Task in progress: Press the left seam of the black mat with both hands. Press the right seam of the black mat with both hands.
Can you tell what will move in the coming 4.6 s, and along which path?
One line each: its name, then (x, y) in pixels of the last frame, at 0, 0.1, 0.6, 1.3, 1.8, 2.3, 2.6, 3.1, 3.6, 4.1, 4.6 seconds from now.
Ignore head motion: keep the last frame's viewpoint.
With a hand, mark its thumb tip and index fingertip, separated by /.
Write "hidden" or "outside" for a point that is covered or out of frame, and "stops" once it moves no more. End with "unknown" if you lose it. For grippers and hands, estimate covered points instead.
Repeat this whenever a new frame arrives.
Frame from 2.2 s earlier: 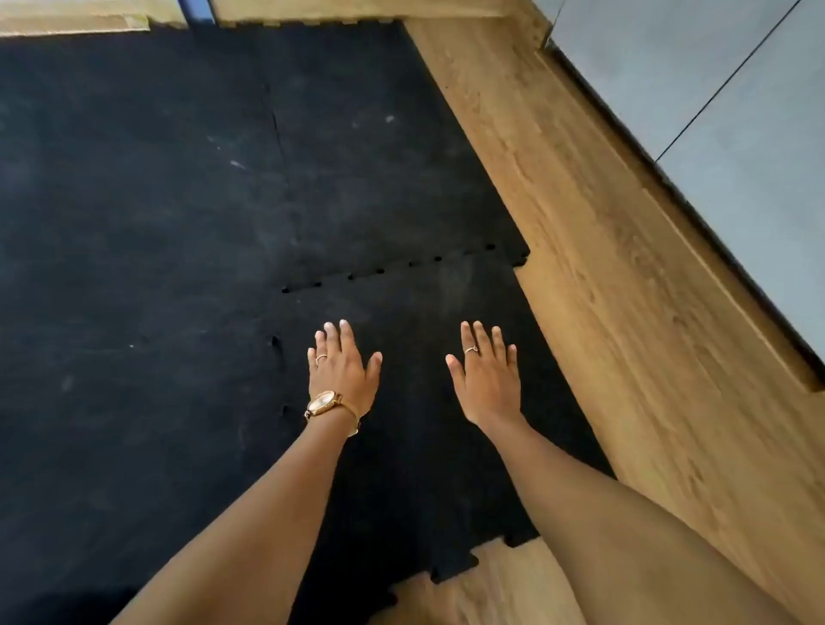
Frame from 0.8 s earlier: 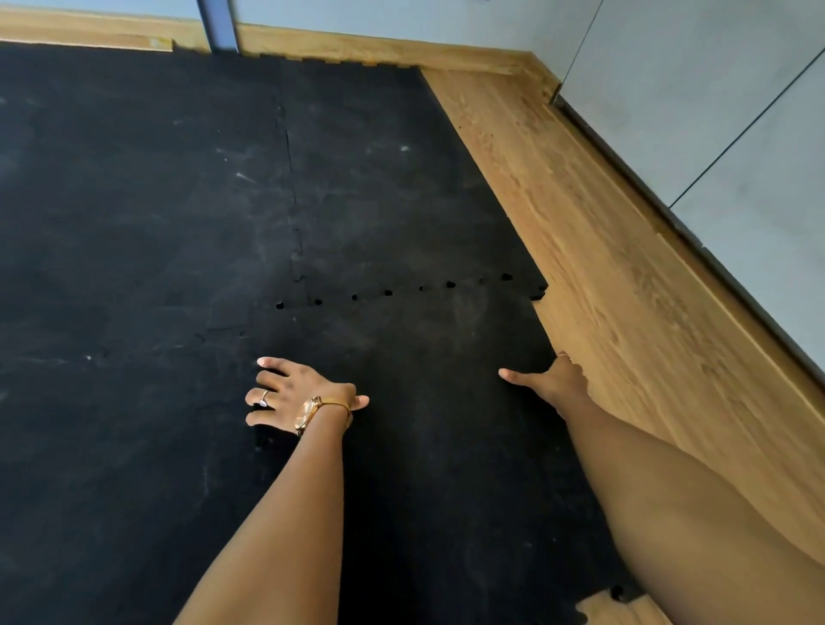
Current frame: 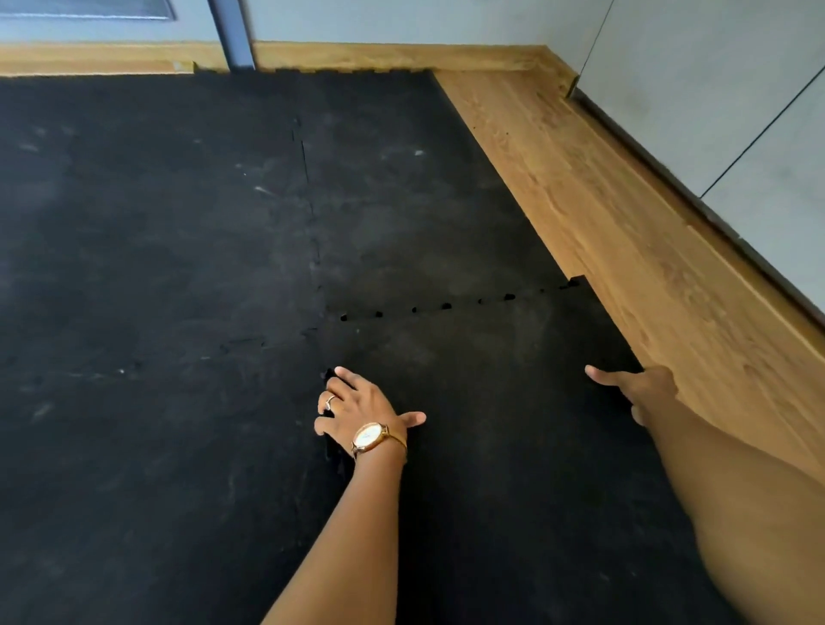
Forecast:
black interlocking foam mat tile: (483, 445) (483, 444) (491, 444) (488, 455) (484, 458) (501, 448) (500, 437) (500, 435) (476, 432) stops
left hand: (424, 418)/(333, 369) (428, 417)/(338, 370) (429, 421)/(340, 372) (420, 432)/(343, 385) (414, 434)/(348, 394) (336, 358)/(345, 332) (337, 365)/(342, 329) (347, 365)/(344, 338) (375, 366)/(397, 312) (391, 367)/(409, 339) (373, 377)/(405, 328)
right hand: (584, 368)/(647, 378) (585, 363)/(646, 372) (584, 364)/(641, 375) (566, 391)/(638, 382) (565, 394)/(633, 378) (349, 432)/(404, 385) (340, 437)/(405, 391) (336, 442)/(399, 390) (453, 384)/(465, 303) (461, 373)/(465, 305) (500, 351)/(522, 290)

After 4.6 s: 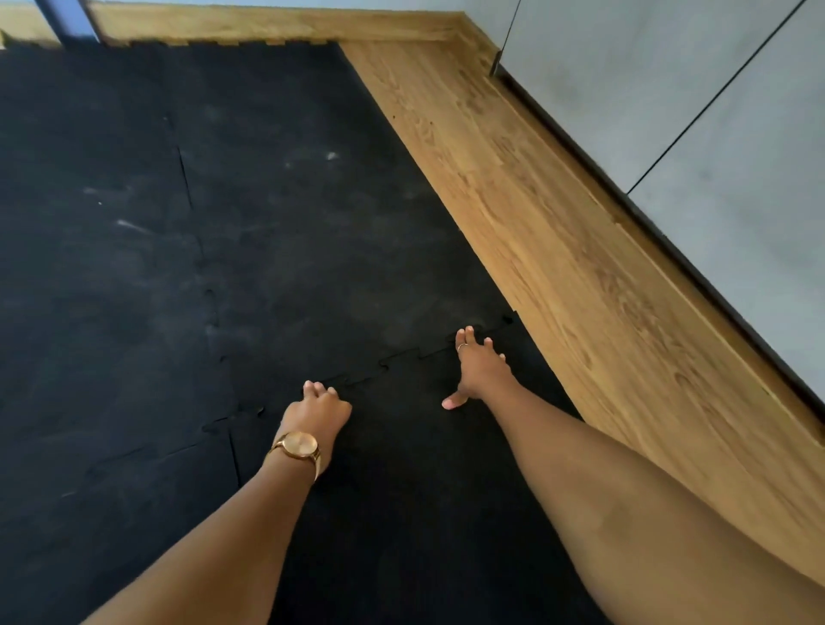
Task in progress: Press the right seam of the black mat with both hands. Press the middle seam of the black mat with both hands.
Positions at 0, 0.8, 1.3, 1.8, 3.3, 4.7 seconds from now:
black interlocking foam mat tile: (423, 515) (426, 512) (428, 506) (433, 503) (445, 552) (445, 552)
left hand: (303, 470)/(336, 393) (299, 458)/(334, 390) (303, 474)/(328, 389) (303, 461)/(324, 407) outside/(272, 506) outside/(359, 618)
right hand: (446, 405)/(463, 327) (455, 395)/(506, 320) (465, 389)/(512, 337) (445, 416)/(453, 331) outside/(319, 554) outside

